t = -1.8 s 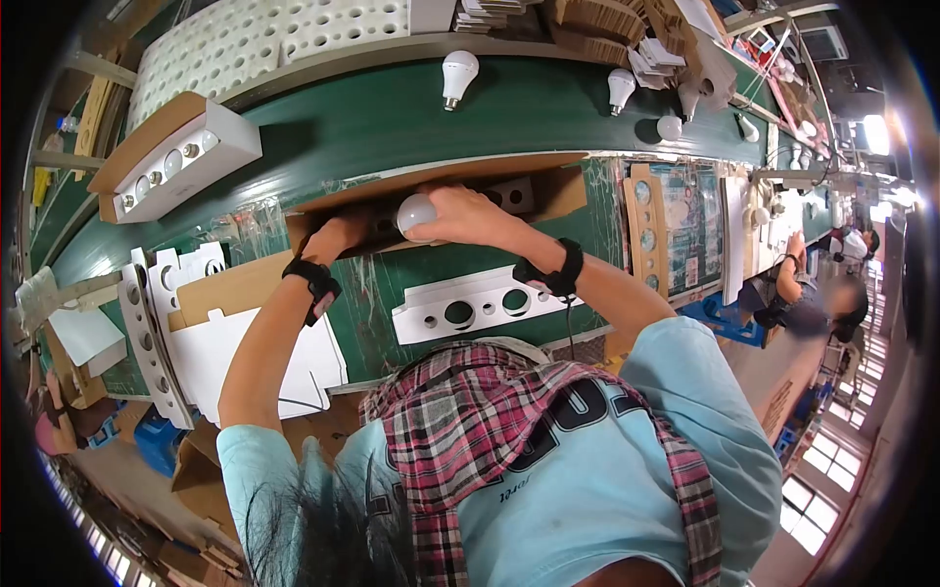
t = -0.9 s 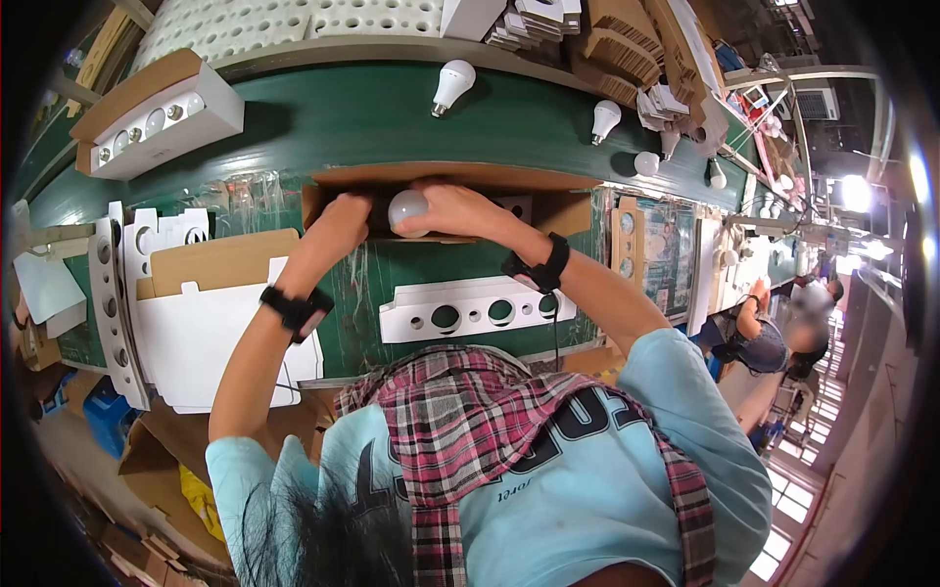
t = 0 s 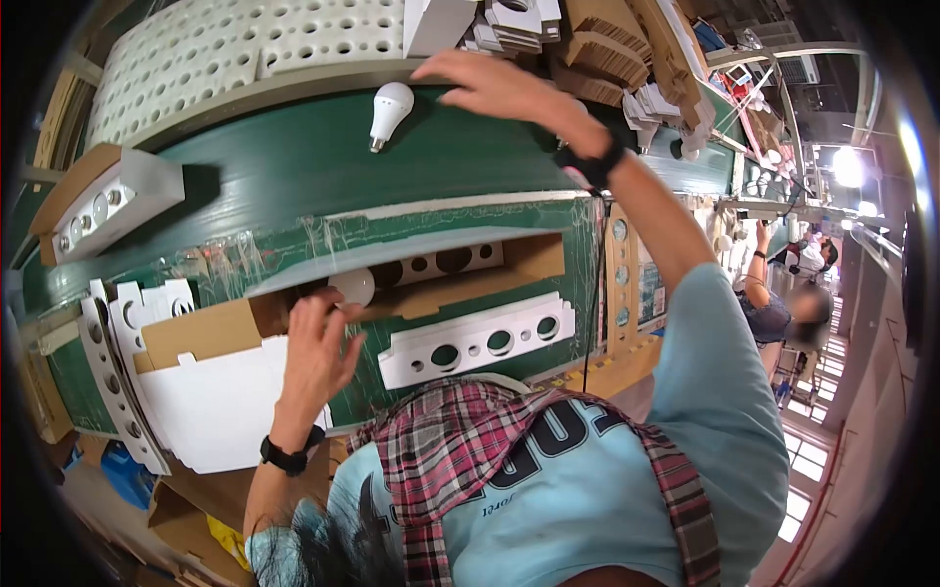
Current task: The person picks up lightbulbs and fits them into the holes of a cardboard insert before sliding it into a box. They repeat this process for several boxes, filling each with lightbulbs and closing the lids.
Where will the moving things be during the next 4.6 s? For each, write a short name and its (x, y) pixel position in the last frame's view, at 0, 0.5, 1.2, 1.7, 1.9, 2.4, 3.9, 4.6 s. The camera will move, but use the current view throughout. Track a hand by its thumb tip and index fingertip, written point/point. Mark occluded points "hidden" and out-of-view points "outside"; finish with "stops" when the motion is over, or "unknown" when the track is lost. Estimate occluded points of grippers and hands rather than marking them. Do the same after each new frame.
long white cardboard box with brown lid: (411, 276) (415, 269) (430, 307) (409, 277) (411, 277) (429, 271) (415, 275) (429, 268)
white lightbulb: (389, 113) (404, 112) (497, 357) (438, 268) (423, 260) (485, 252) stops
white lightbulb: (588, 126) (588, 126) (588, 126) (588, 126) (588, 126) (588, 126) (495, 250) (559, 244)
white lightbulb: (634, 166) (634, 166) (634, 166) (634, 166) (634, 166) (634, 166) (634, 166) (506, 155)
left hand: (355, 340)/(353, 306) (397, 325)/(407, 295) (455, 371)/(461, 329) (384, 316)/(405, 300) (385, 315)/(405, 300) (456, 319)/(473, 283) (424, 311)/(441, 298) (361, 315)/(376, 301)
right hand: (445, 100)/(417, 76) (433, 129)/(412, 100) (538, 389)/(503, 330) (432, 283)/(449, 258) (416, 288)/(435, 263) (543, 95)/(551, 119) (493, 272)/(506, 255) (534, 176)/(535, 158)

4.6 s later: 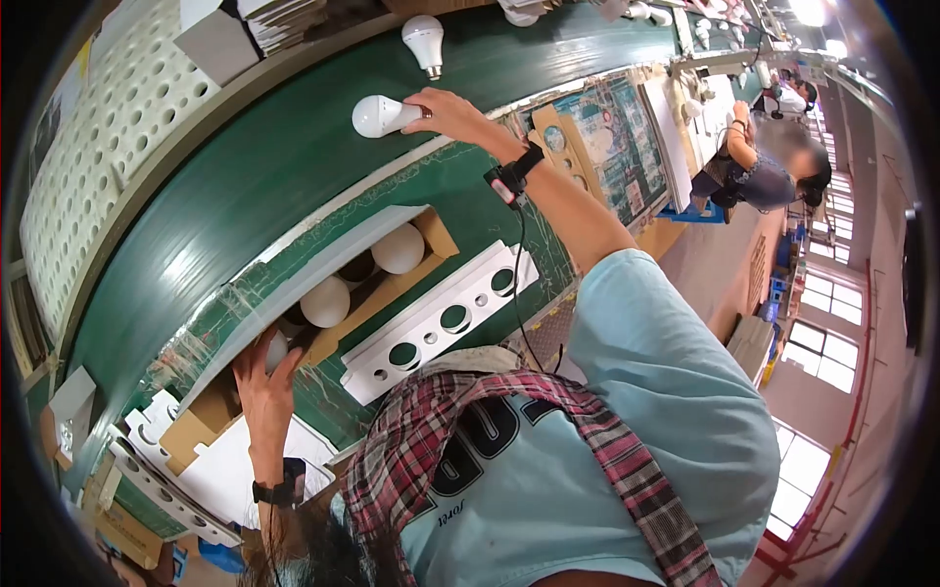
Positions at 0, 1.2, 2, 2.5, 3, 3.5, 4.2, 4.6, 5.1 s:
long white cardboard box with brown lid: (320, 301) (348, 282) (347, 266) stops
white lightbulb: (382, 116) (323, 312) (337, 286) stops
white lightbulb: (425, 44) (425, 44) (337, 79) (409, 78) (630, 294) (577, 373) (478, 368) (456, 392) (547, 359)
white lightbulb: hidden (461, 36) (461, 36) (461, 36) (461, 36) (461, 36) (461, 36) (384, 74) (579, 207)
white cardboard insert with holes: (436, 326) (436, 326) (437, 320) (437, 304) (500, 242) (551, 184) (174, 149) (182, 201) (498, 173)
left hand: (288, 370)/(292, 353) (309, 359)/(316, 342) (351, 401)/(361, 381) (389, 396)/(381, 353) (489, 407)/(482, 368) (578, 438)/(564, 359) (372, 436)/(365, 409) (378, 452)/(369, 435) (517, 371)/(511, 356)
right hand: (414, 129)/(409, 108) (373, 317)/(346, 321) (363, 67)/(331, 73) (427, 94)/(418, 69) (653, 352)/(668, 301) (584, 419)/(608, 375) (461, 58)/(454, 52) (366, 60)/(388, 45) (575, 193)/(552, 170)

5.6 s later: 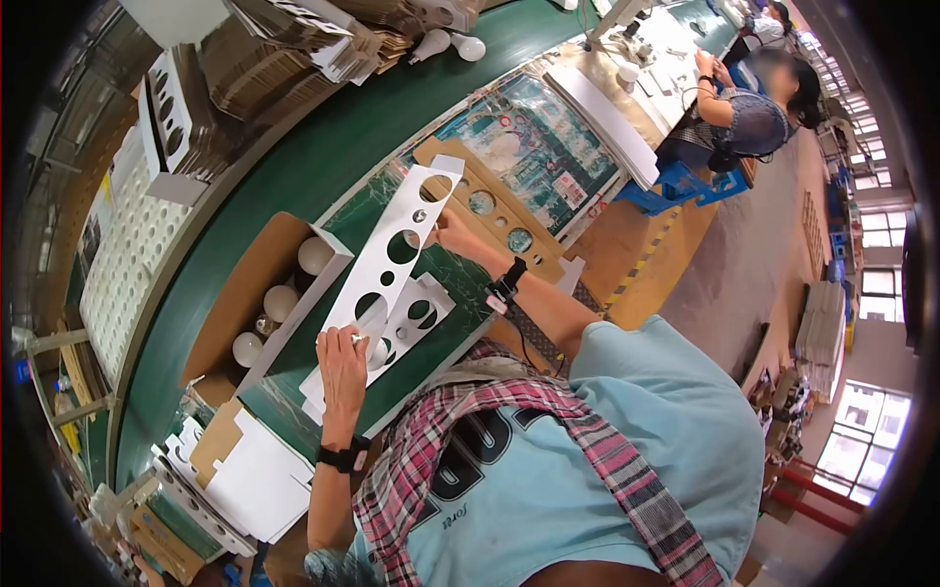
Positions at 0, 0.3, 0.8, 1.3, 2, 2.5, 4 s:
white lightbulb: (367, 326) (364, 328) (370, 336) (255, 342) (250, 344) hidden (156, 350)
white lightbulb: (420, 223) (414, 219) (414, 232) (302, 262) (302, 260) (323, 263) (188, 272)
white cardboard insert with holes: (391, 264) (386, 259) (386, 273) (272, 291) (273, 299) (288, 306) (288, 308)
left hand: (364, 342)/(355, 333) (366, 338)/(355, 331) (362, 338)/(352, 331) (217, 396)/(206, 388) (219, 381)/(212, 376) (237, 373)/(231, 365) (264, 339)/(255, 323)
right hand: (415, 236)/(411, 212) (412, 237)/(404, 219) (415, 227)/(406, 215) (290, 279)/(286, 265) (275, 286)/(271, 274) (298, 287)/(291, 278) (302, 293)/(288, 281)

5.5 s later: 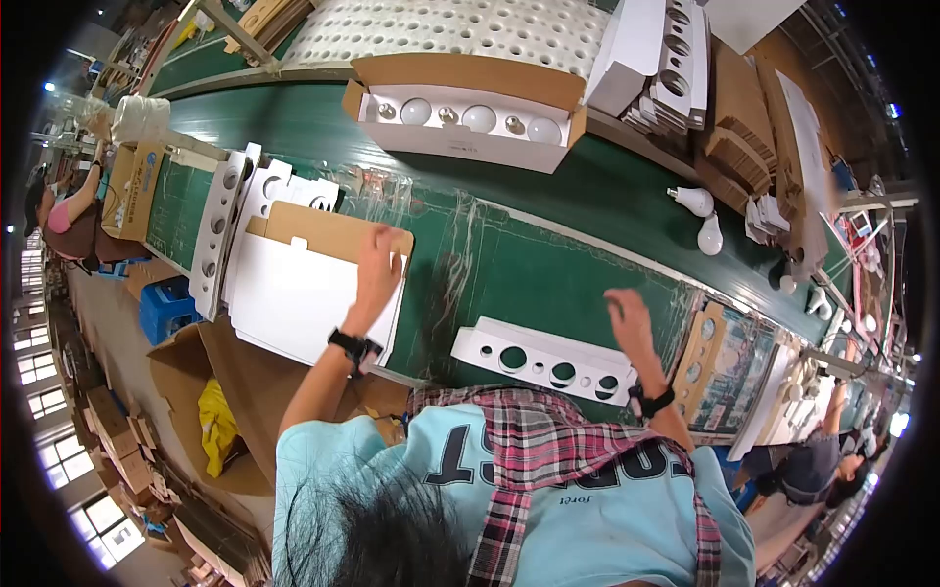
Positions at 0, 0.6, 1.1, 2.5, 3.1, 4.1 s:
flat white box blank with brown flap: (316, 286) (316, 286) (325, 287) (405, 359) (404, 311) (465, 314)
pair of white lightbulbs: (702, 217) (702, 217) (702, 217) (702, 217) (638, 180) (693, 351)
left hand: (395, 254)/(396, 233) (292, 289)/(282, 277) (267, 267)/(244, 253) (309, 253)/(295, 216) (359, 222)/(342, 220) (444, 221)/(433, 212)
right hand: (612, 308)/(610, 298) (508, 334)/(504, 324) (404, 286)/(417, 280) (529, 386)/(517, 387) (610, 180)/(632, 156) (657, 339)/(673, 311)

